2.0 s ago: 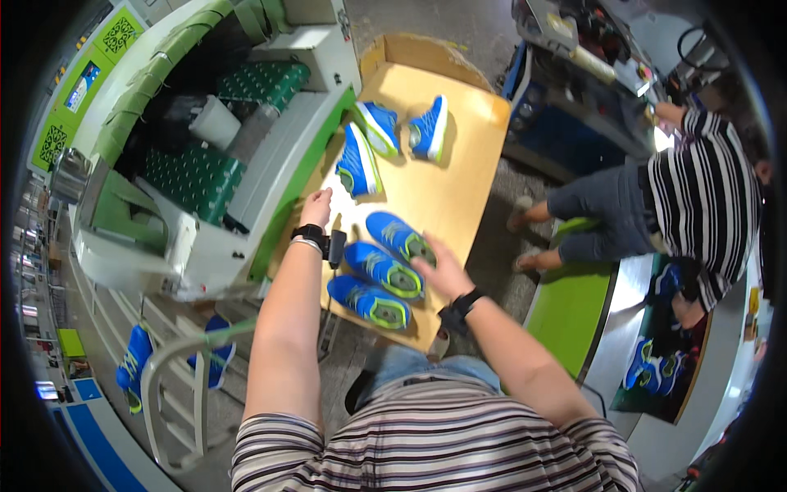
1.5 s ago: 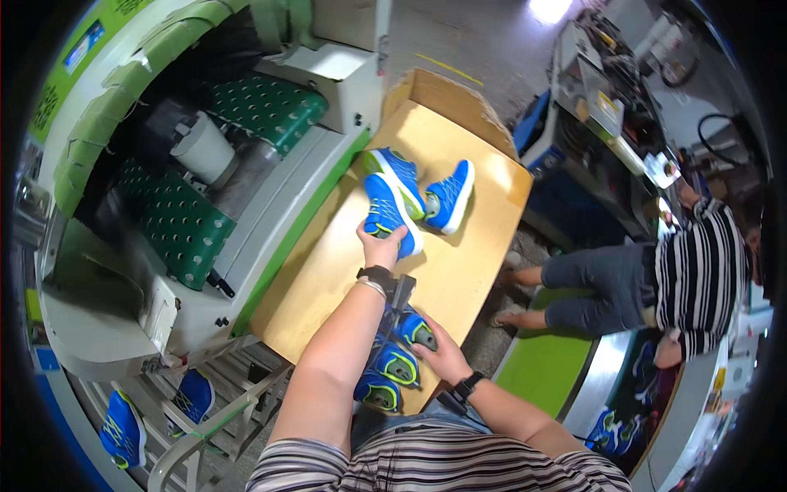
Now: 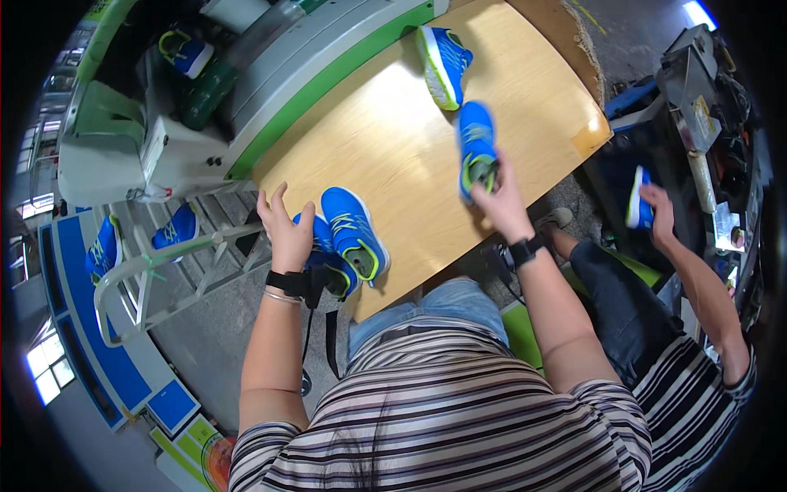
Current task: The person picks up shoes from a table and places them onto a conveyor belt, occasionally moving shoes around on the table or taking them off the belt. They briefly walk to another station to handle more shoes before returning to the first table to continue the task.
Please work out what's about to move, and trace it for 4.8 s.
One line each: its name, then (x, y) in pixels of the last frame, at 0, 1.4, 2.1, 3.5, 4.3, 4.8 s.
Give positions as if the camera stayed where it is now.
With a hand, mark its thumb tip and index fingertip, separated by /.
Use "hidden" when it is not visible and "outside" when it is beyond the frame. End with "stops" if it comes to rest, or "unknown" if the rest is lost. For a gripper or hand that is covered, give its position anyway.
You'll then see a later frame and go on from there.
blue sneaker with green trim: (444, 65) (444, 65) (444, 65) (444, 65) (465, 39) (457, 102)
blue sneaker with green trim: (477, 150) (441, 203) (351, 45) outside stops
blue sneaker with green trim: hidden (337, 144) (287, 159) (152, 54) stops
blue sneaker with green trim: hidden hidden hidden (331, 137) (362, 169) (362, 169)
left hand: (309, 205)/(282, 183) (316, 139)/(294, 140) (303, 182)/(306, 158) (344, 231)/(328, 214) (350, 231)/(331, 214) (343, 236)/(326, 218)
right hand: (474, 183)/(493, 149) (456, 242)/(468, 202) (404, 72)/(432, 28) (394, 147)/(379, 92) (464, 71)/(489, 41) (477, 150)/(468, 128)

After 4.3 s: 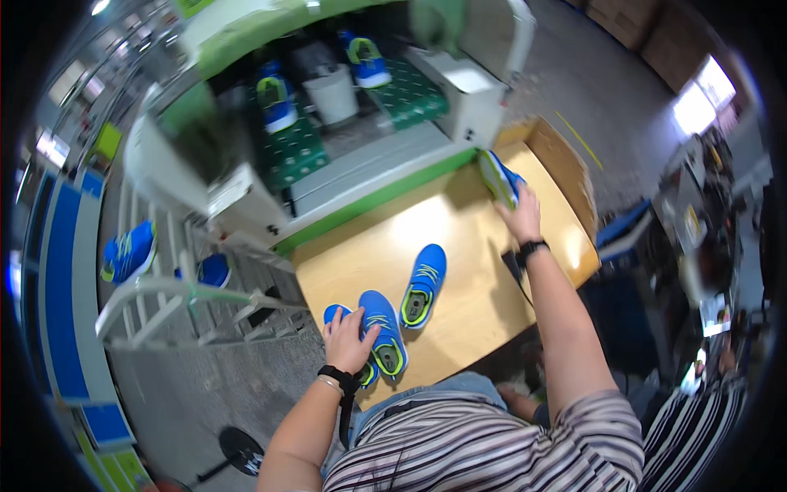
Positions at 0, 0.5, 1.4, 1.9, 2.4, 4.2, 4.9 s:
blue sneaker with green trim: (500, 178) (488, 233) (468, 272) (279, 143) (258, 78) stops
blue sneaker with green trim: (423, 285) (423, 285) (423, 285) (419, 271) (380, 66) (330, 52) (330, 52)
left hand: (378, 329)/(361, 311) (371, 332)/(356, 313) (464, 278)/(448, 243) (285, 127)/(251, 125) (373, 344)/(364, 305) (405, 361)/(400, 318) (396, 345)/(390, 300)
right hand: (495, 206)/(518, 182) (496, 276)/(493, 257) (460, 338)/(469, 318) (430, 284)/(449, 250) (376, 96)/(399, 65) (440, 382)/(443, 362) (440, 445)/(443, 443)

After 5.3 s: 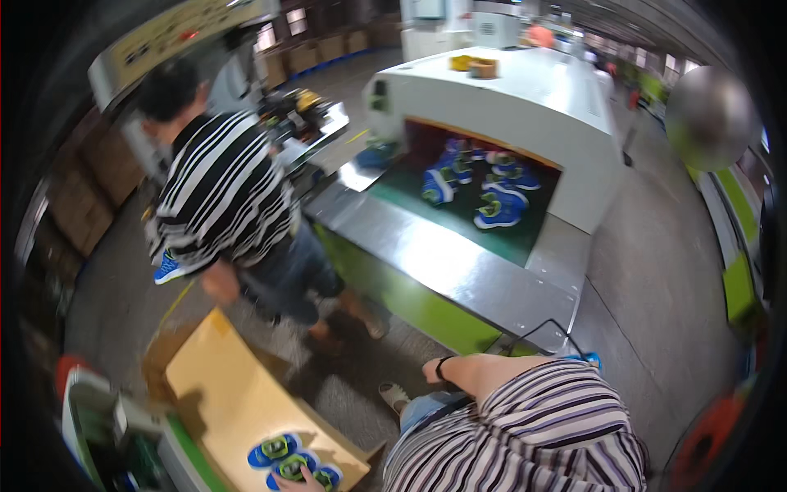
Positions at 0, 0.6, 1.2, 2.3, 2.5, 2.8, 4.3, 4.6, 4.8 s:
blue sneaker with green trim: (274, 450) (274, 450) (274, 450) (274, 450) (270, 442) (251, 441) (125, 461) stops
blue sneaker with green trim: hidden (191, 393) (191, 393) (248, 462) outside outside outside stops
left hand: (304, 464)/(274, 476) (313, 457)/(279, 463) (323, 457)/(290, 463) (231, 482)/(223, 473) outside outside (316, 462)/(285, 469) stops
right hand: (429, 381)/(432, 377) (434, 370)/(434, 364) (262, 364)/(254, 361) (251, 427)/(224, 412) (300, 437)/(274, 423) (260, 428)/(248, 417) (327, 439)/(297, 439) unknown

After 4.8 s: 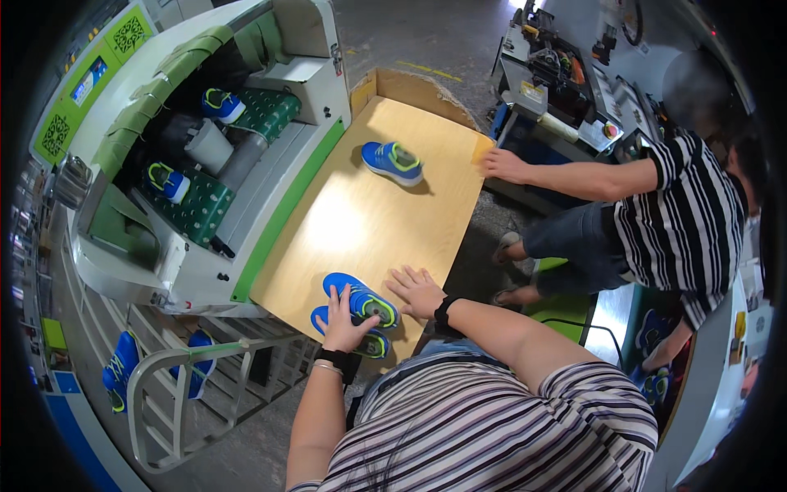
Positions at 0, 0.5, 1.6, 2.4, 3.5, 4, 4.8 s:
blue sneaker with green trim: (360, 300) (363, 300) (196, 188) (152, 162) stops
blue sneaker with green trim: (352, 335) (352, 335) (352, 335) (347, 333) (349, 314) (343, 298) (350, 288)
blue sneaker with green trim: (391, 162) (389, 162) (309, 162) (195, 95) stops
blue sneaker with green trim: hidden hidden hidden hidden (326, 189) (320, 196) (252, 195)
left hand: (379, 322)/(346, 286) (363, 307)/(337, 284) (222, 187)/(181, 202) (380, 337)/(363, 314) (360, 321)/(336, 317) (307, 307)/(301, 300) (271, 225)/(248, 214)
right hand: (404, 312)/(389, 282) (392, 185)/(404, 162) (339, 169)/(338, 134) (409, 305)/(396, 275) (404, 313)/(403, 283) (324, 196)/(335, 210) (356, 294)/(346, 268)

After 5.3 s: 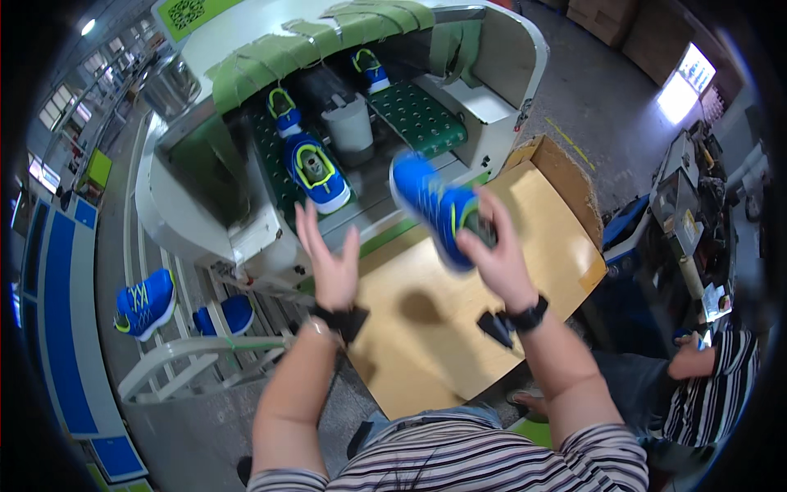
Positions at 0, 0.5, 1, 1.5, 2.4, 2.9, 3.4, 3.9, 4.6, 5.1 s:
blue sneaker with green trim: (440, 209) (396, 92) (396, 92) (396, 92) (396, 92) (396, 92) (396, 92) hidden hidden hidden
blue sneaker with green trim: hidden hidden (520, 197) (520, 197) (506, 215) (434, 280) (433, 298) stops
left hand: (355, 231)/(310, 202) (403, 382)/(382, 342) (405, 378)/(385, 332) unknown
right hand: (461, 238)/(475, 192) (424, 214)/(433, 184) (464, 375)/(473, 352) (465, 373)/(475, 356) (485, 223)/(488, 222) (444, 309)/(452, 276) (463, 427)/(470, 405) outside outside outside

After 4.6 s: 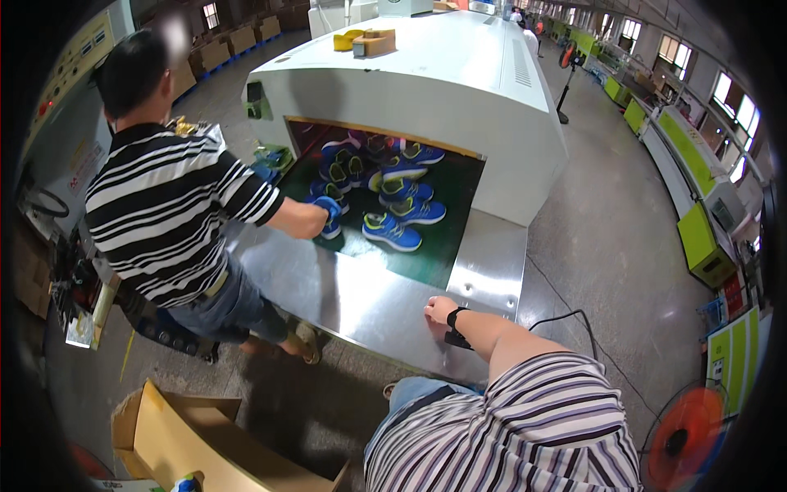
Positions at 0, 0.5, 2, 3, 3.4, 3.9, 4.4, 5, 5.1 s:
blue sneaker with green trim: (391, 231) (405, 223) outside outside outside outside outside outside outside
left hand: outside outside (312, 488)/(315, 480) (291, 488)/(288, 464) outside outside outside outside outside
right hand: (424, 308)/(426, 309) (429, 238)/(431, 240) (332, 481)/(311, 468) (290, 459)/(282, 482) outside outside outside outside outside

